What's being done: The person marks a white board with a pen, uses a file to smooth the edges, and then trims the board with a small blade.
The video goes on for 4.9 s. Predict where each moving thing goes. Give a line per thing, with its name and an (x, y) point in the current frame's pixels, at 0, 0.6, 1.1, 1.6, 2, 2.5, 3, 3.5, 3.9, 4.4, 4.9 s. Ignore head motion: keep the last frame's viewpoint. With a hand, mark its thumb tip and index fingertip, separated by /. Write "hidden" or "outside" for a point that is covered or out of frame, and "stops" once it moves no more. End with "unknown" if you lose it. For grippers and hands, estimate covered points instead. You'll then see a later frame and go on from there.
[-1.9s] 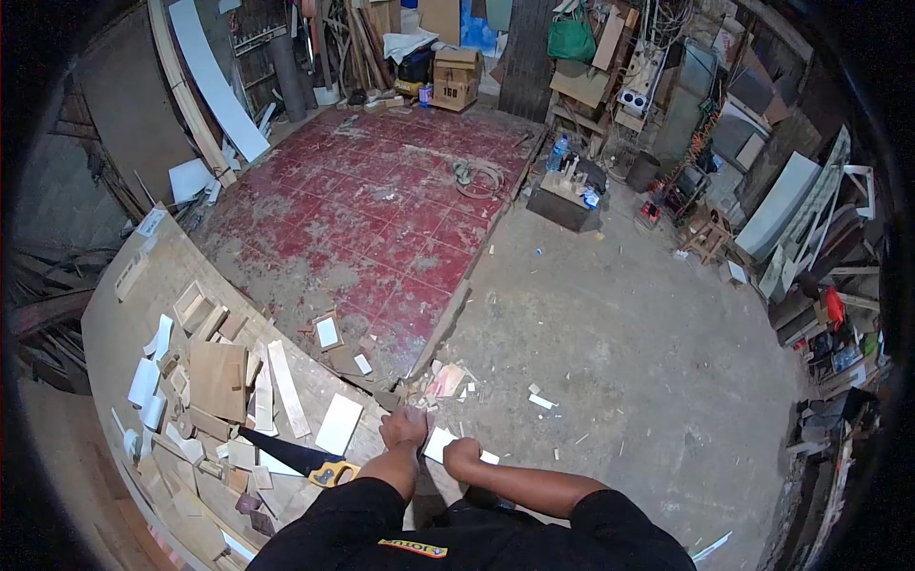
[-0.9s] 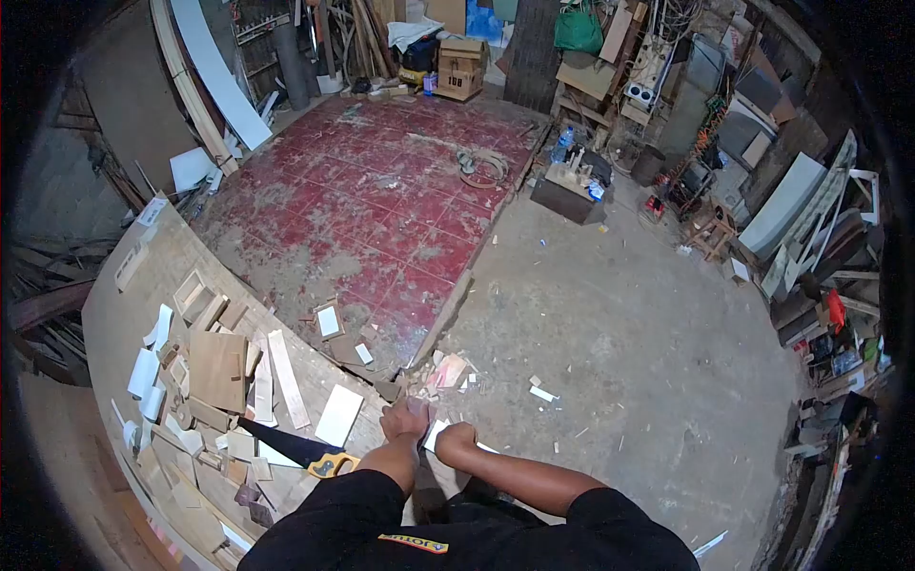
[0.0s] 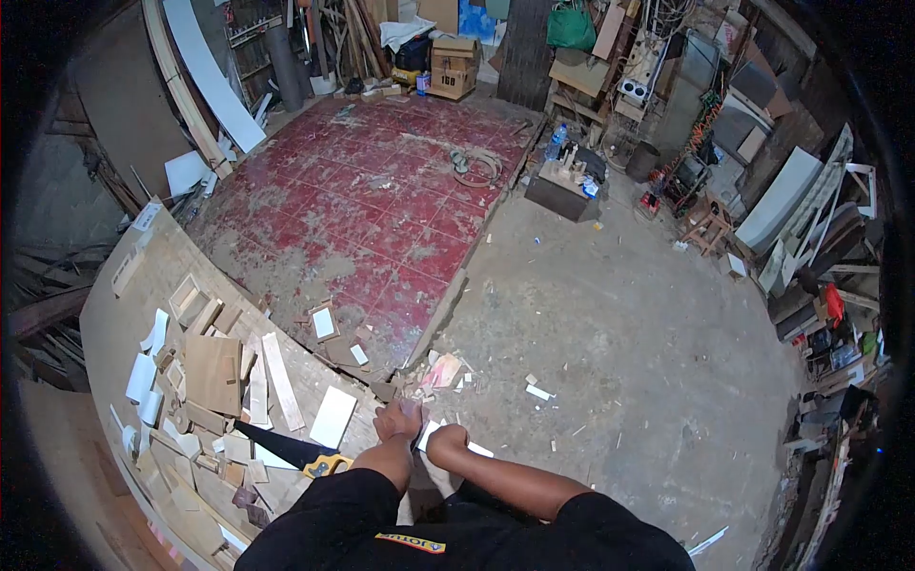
right hand: (446, 449)/(445, 446) (446, 445)/(444, 443) (442, 445)/(440, 439) (442, 440)/(440, 437) (450, 445)/(448, 443) (447, 442)/(445, 441) (444, 441)/(443, 439) (443, 439)/(442, 440) (444, 444)/(442, 445) (486, 459)/(489, 459) (479, 443)/(482, 443)

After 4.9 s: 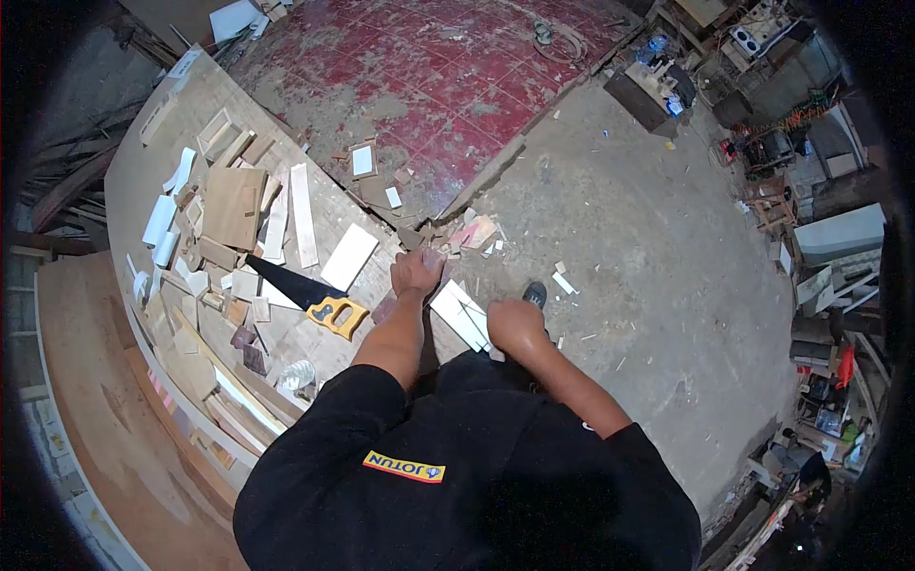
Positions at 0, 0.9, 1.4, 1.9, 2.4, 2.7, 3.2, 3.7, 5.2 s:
hacksaw blade: (475, 323) (459, 313) (462, 279) (451, 303) (462, 286) (467, 300) (469, 299) (472, 299) (466, 311)
maroon sanding block: (432, 263) (426, 255) (429, 256) (430, 255) (430, 250) (430, 252) (427, 258) (426, 259) (397, 284)
left hand: (446, 261)/(425, 253) (444, 260)/(421, 251) (443, 258)/(422, 250) (445, 258)/(424, 250) (442, 254)/(420, 250) (443, 255)/(419, 250) (441, 254)/(419, 249) (445, 255)/(417, 251) (402, 249)/(381, 254)
right hand: (497, 319)/(499, 320) (475, 330)/(477, 325) (442, 267)/(452, 286) (437, 301)/(441, 305) (446, 276)/(453, 288) (455, 301)/(456, 295) (479, 306)/(479, 306) (482, 306)/(484, 304) (475, 319)/(478, 317)

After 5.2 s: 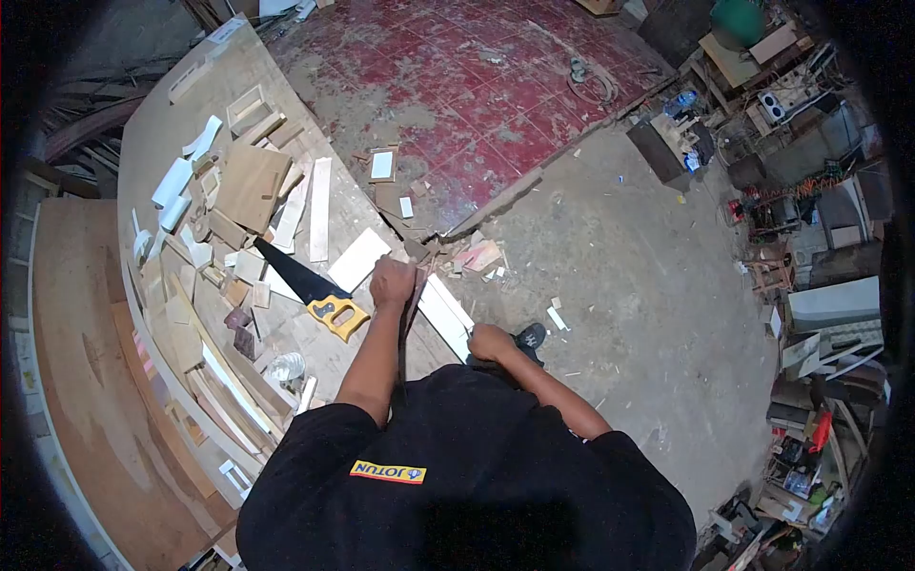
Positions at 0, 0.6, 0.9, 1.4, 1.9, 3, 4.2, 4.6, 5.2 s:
white wooden board: (446, 314) (446, 314) (439, 316) (443, 295) (465, 294) (442, 303) (446, 306) (442, 298) (444, 310)
hacksaw blade: (467, 333) (465, 325) (461, 328) (464, 297) (519, 192) (484, 254) (472, 202) (459, 227) (456, 215)
maroon sanding block: (412, 297) (376, 314) stops
left hand: (416, 263)/(394, 263) (414, 286)/(395, 289) (427, 300)/(424, 308) (437, 283)/(428, 266) (437, 288)/(439, 266) (391, 256)/(404, 253) (420, 245)/(422, 245) (421, 245)/(416, 249) (416, 249)/(415, 254)
right hand: (475, 342)/(478, 340) (471, 332)/(474, 331) (466, 336)/(467, 334) (474, 317)/(475, 308) (536, 267)/(530, 246) (476, 324)/(476, 314) (459, 288)/(456, 271) (456, 274)/(454, 268) (459, 271)/(462, 271)

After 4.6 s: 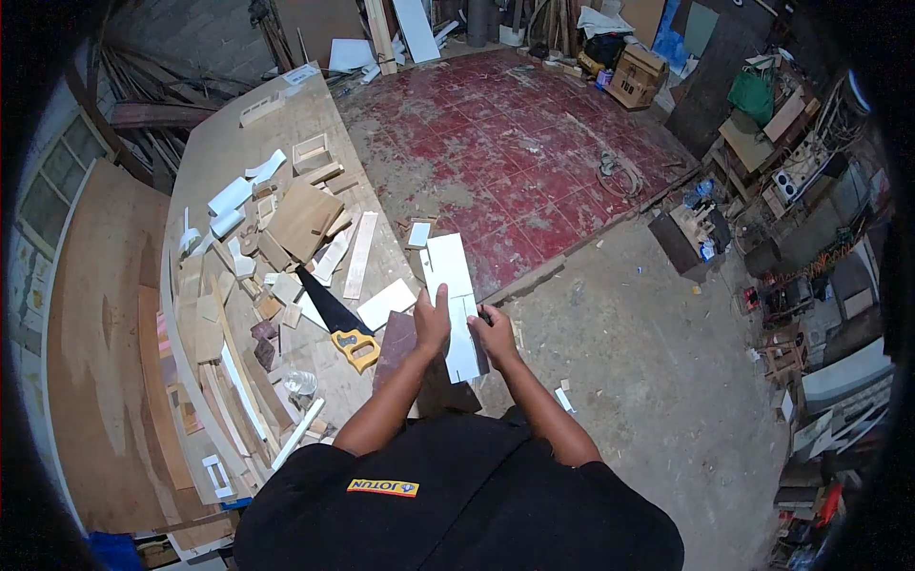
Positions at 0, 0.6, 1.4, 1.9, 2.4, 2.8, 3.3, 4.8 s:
white wooden board: (453, 304) (454, 309) (454, 308) (453, 307) (449, 299) (452, 304) (454, 302) (420, 322)
hacksaw blade: (478, 278) (476, 265) (480, 257) (484, 252) (480, 262) (477, 259) (482, 256) (516, 255)
small white wood strip: hidden hidden hidden hidden (479, 340) (481, 341) (481, 337) (506, 342)
left hand: (444, 285)/(439, 291) (439, 287)/(438, 296) (437, 286)/(439, 295) (437, 286)/(443, 295) (443, 286)/(436, 292) (439, 283)/(439, 287) (441, 279)/(442, 287) (418, 296)/(426, 297)
right hand: (470, 317)/(469, 313) (472, 311)/(474, 315) (471, 311)/(475, 318) (469, 315)/(474, 316) (474, 313)/(473, 323) (475, 313)/(477, 319) (476, 314)/(476, 318) (507, 317)/(494, 319)

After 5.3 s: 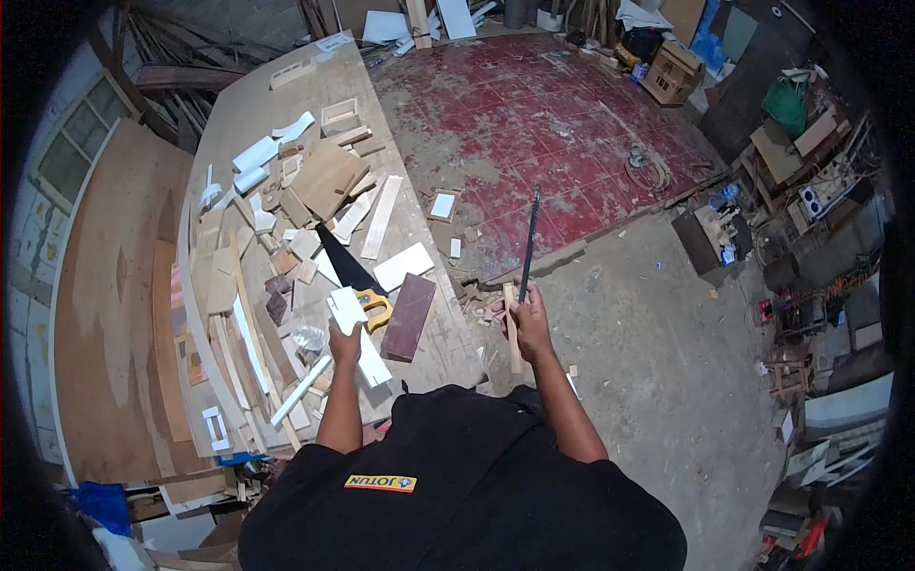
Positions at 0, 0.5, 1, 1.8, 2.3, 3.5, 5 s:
hacksaw blade: (530, 244) (490, 237) (506, 231) (514, 222) (530, 214) (445, 248) (441, 226)
small white wood strip: (512, 328) (483, 316) (471, 308) (473, 287) (465, 287) (459, 285) (447, 259)
left hand: (359, 322)/(342, 322) (440, 309)/(439, 304) (470, 297)/(480, 292) (477, 302)/(470, 286) (472, 291)/(464, 273) (458, 284)/(461, 297) (441, 253)/(453, 264)
right hand: (515, 303)/(513, 285) (481, 307)/(481, 284) (494, 290)/(495, 272) (501, 274)/(502, 275) (514, 271)/(512, 273) (489, 279)/(505, 285) (495, 266)/(508, 276)

